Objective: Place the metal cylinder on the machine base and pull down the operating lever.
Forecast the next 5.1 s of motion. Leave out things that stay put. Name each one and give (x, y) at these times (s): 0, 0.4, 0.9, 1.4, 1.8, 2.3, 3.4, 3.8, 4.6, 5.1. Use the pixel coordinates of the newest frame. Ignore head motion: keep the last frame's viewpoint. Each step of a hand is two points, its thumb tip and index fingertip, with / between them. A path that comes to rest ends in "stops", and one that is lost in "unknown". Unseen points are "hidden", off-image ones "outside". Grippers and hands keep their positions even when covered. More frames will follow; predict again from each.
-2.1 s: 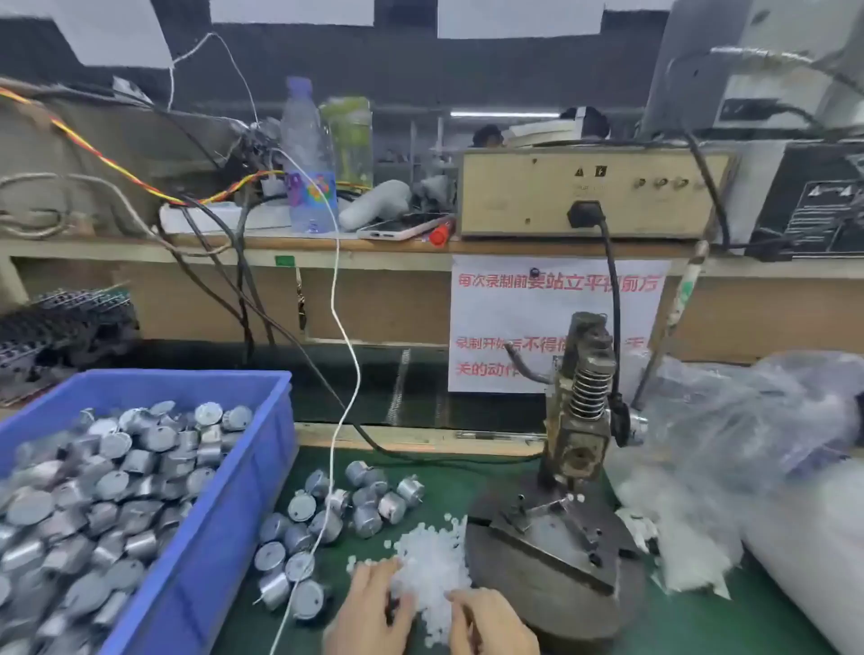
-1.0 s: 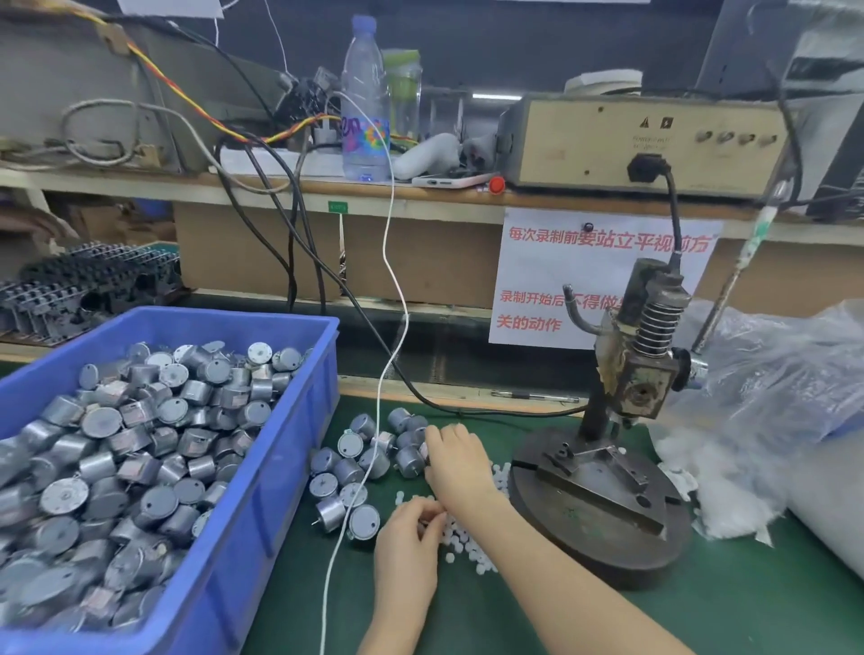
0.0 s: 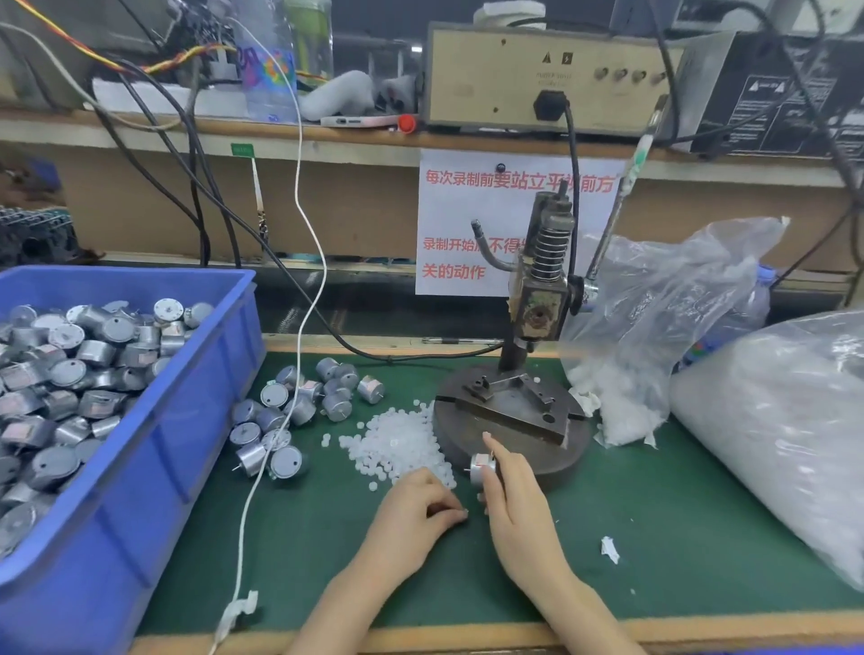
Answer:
small metal cylinder motor: (482, 469) (461, 493) (455, 501) (459, 497) (462, 494) (466, 490) (519, 386) (513, 390) stops
metal press lever: (622, 193) (622, 193) (622, 193) (622, 193) (622, 193) (622, 193) (622, 193) (622, 193) (678, 243) (623, 196)
left hand: (467, 503)/(468, 504) (428, 483)/(439, 491) (425, 482)/(439, 486) (414, 478)/(429, 466) (406, 475)/(419, 460) (429, 490)/(441, 487) (424, 491)/(440, 502) (422, 491)/(441, 502) (454, 487)/(449, 483) (445, 486)/(440, 490)
right hand: (481, 466)/(476, 428) (456, 484)/(450, 440) (452, 491)/(445, 444) (443, 496)/(439, 445) (436, 528)/(433, 483) (467, 475)/(449, 449) (498, 387)/(525, 362) (515, 375)/(562, 333) (622, 261)/(617, 252) (500, 388)/(512, 368)

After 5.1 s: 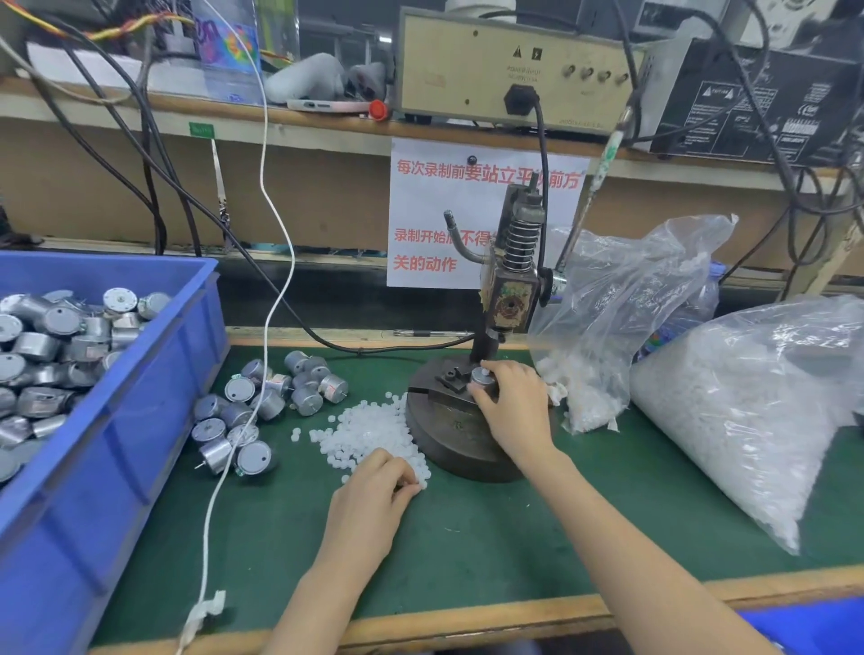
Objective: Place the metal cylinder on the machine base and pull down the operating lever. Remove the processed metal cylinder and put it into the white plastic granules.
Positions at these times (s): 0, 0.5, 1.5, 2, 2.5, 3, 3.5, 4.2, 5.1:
small metal cylinder motor: (482, 378) (576, 452) (573, 461) stops
small metal cylinder motor: (306, 401) (306, 401) (298, 383) (314, 409) (417, 442) (399, 487) (386, 492) (423, 472) (493, 381)
left hand: (420, 476)/(414, 480) (403, 475)/(412, 470) (338, 475)/(346, 476) (351, 483)/(358, 485) (399, 499)/(404, 505) (380, 480)/(390, 483) (372, 480)/(382, 482) (372, 478)/(383, 482) (375, 486)/(389, 494)
right hand: (473, 378)/(484, 359) (561, 465)/(570, 437) (310, 404)/(294, 377) (319, 407)/(322, 379) (400, 442)/(402, 411) (391, 483)/(391, 439) (378, 499)/(373, 444) (406, 476)/(416, 458) (479, 382)/(501, 351)

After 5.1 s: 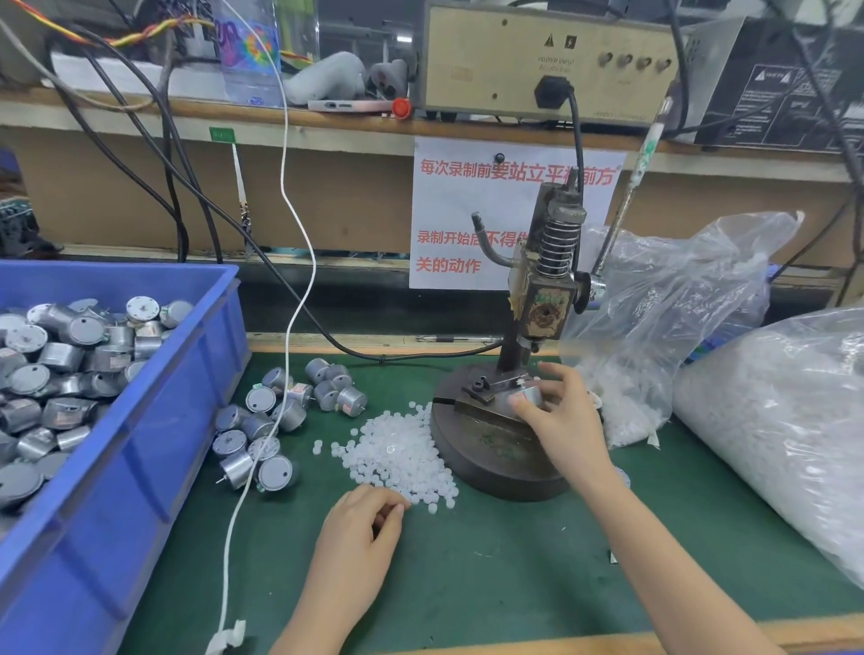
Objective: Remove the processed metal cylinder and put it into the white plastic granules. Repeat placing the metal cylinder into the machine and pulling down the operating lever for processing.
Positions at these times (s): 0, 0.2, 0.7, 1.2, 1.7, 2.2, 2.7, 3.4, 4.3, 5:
small metal cylinder motor: (527, 396) (517, 391) (518, 388) (519, 392) (519, 392) (519, 390) (589, 469) (595, 488) stops
small metal cylinder motor: (350, 401) (350, 401) (350, 401) (350, 401) (350, 401) (350, 401) (350, 401) (350, 401) (344, 407) (420, 470)
metal press lever: (630, 189) (630, 189) (630, 189) (630, 189) (693, 244) (631, 187) stops
left hand: (400, 505)/(415, 516) (401, 507)/(416, 517) (399, 507)/(412, 516) (390, 502)/(405, 508) (386, 490)/(401, 492) (392, 487)/(382, 464) (393, 487)/(388, 475) (385, 498)/(399, 483) (411, 510)/(415, 506) (377, 477)/(398, 500)
right hand: (509, 394)/(532, 361) (503, 393)/(525, 367) (504, 397)/(530, 375) (585, 259)/(589, 237) (622, 254)/(636, 254) (504, 389)/(531, 369) (568, 474)/(579, 452) (561, 486)/(588, 446) (350, 414)/(360, 402) (399, 484)/(423, 456)

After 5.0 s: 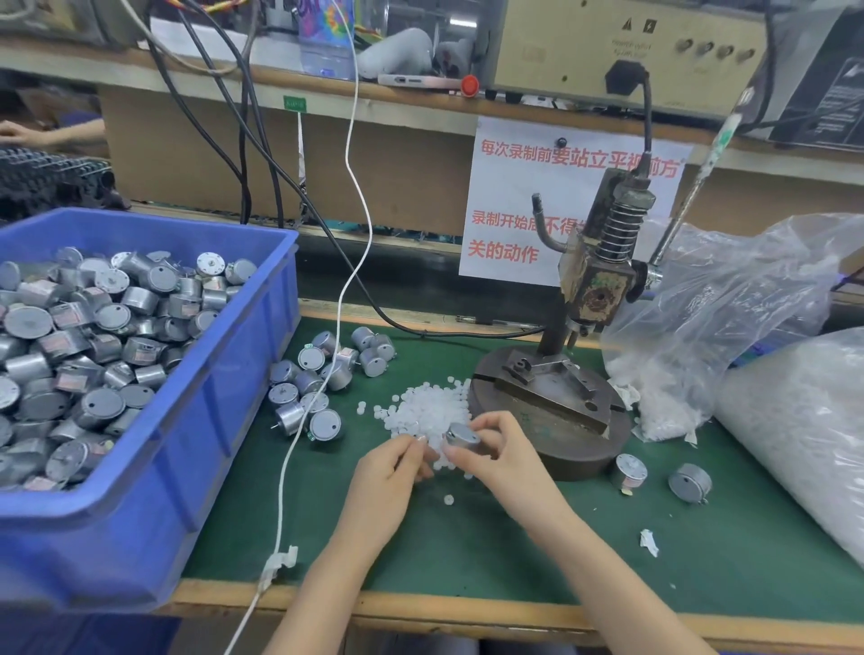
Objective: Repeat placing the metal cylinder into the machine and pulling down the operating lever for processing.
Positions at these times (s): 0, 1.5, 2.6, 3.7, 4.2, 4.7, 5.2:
small metal cylinder motor: (462, 436) (442, 471) (438, 478) (575, 391) (561, 376) stops
left hand: (419, 439)/(438, 461) (416, 442)/(434, 465) (422, 445)/(422, 477) (425, 452)/(440, 471) (423, 451)/(437, 473) (423, 452)/(438, 469) (430, 453)/(440, 469)
right hand: (441, 447)/(464, 424) (437, 480)/(431, 428) (428, 482)/(420, 434) (557, 386)/(564, 364) (552, 375)/(560, 360) (550, 366)/(574, 342) (668, 221)/(692, 196)

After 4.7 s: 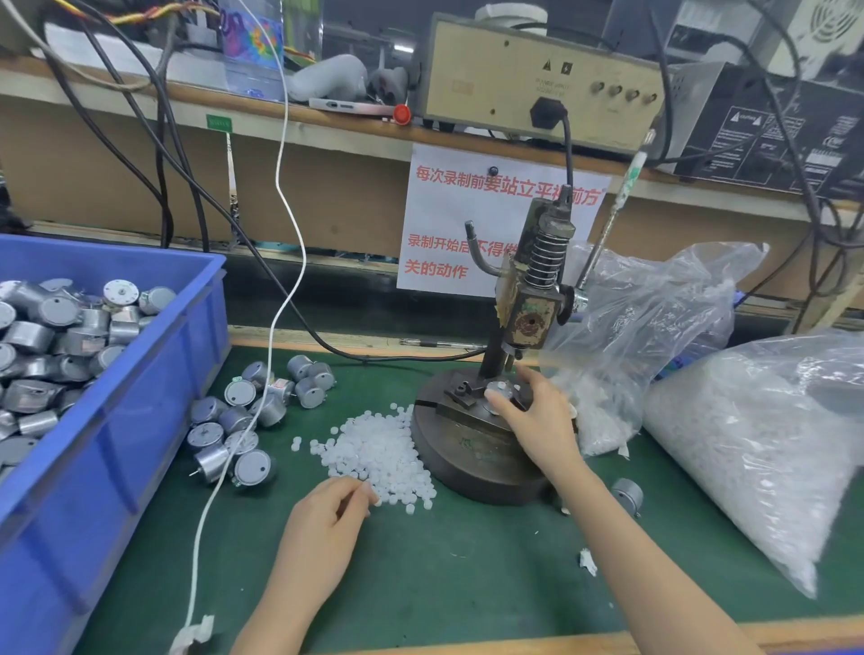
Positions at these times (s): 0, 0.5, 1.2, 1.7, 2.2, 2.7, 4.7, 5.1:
small metal cylinder motor: (499, 394) (500, 396) (500, 396) (500, 398) (558, 495) (576, 480) (597, 470) (597, 470)
small metal cylinder motor: (252, 469) (252, 469) (252, 469) (252, 469) (252, 469) (252, 469) (390, 469) (422, 489)
left hand: (362, 488)/(378, 506) (369, 489)/(379, 505) (364, 500)/(370, 504) (367, 504)/(375, 509) (371, 506)/(377, 494) (380, 507)/(384, 500) (401, 520)/(398, 515) (414, 519)/(401, 518)
right hand: (490, 389)/(513, 363) (590, 248)/(610, 224) (615, 308)/(616, 288) (485, 396)/(495, 378) (529, 505)/(537, 479) (555, 488)/(573, 480) (383, 454)/(382, 411) (411, 481)/(407, 447)

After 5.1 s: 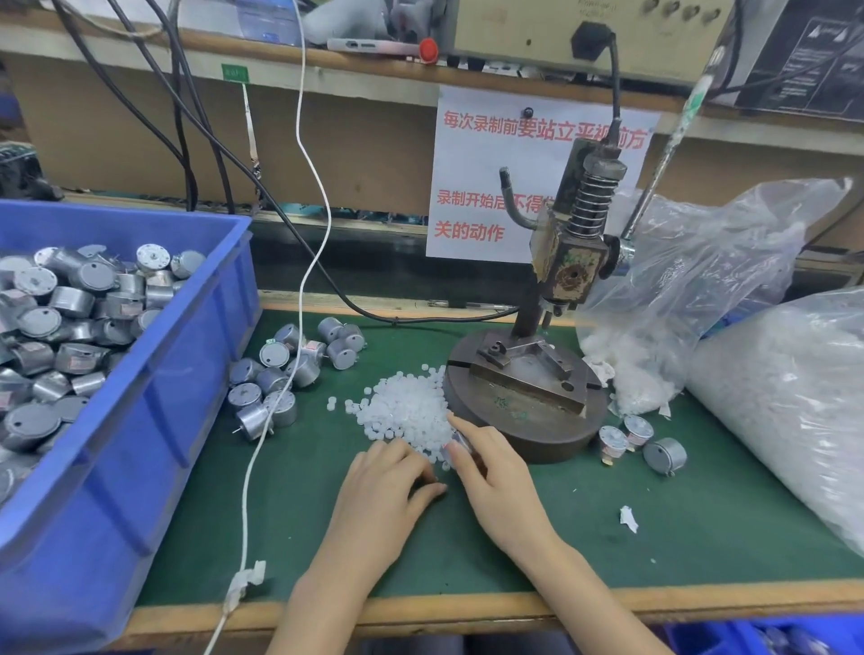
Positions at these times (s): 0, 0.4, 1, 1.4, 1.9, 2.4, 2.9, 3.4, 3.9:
small metal cylinder motor: (459, 447) (450, 463) (436, 466) (418, 461) (415, 466) (455, 477) (534, 413) (535, 353) (534, 355)
left hand: (451, 476)/(437, 475) (434, 473)/(430, 479) (411, 454)/(420, 452) (405, 450)/(418, 444) (404, 455)/(419, 453) (404, 456)/(421, 459) stops
right hand: (447, 440)/(442, 406) (442, 450)/(437, 416) (428, 460)/(427, 413) (416, 471)/(414, 417) (412, 476)/(408, 422) (429, 486)/(445, 458) (515, 421)/(520, 397) (518, 355)/(538, 343) (575, 322)/(584, 279)

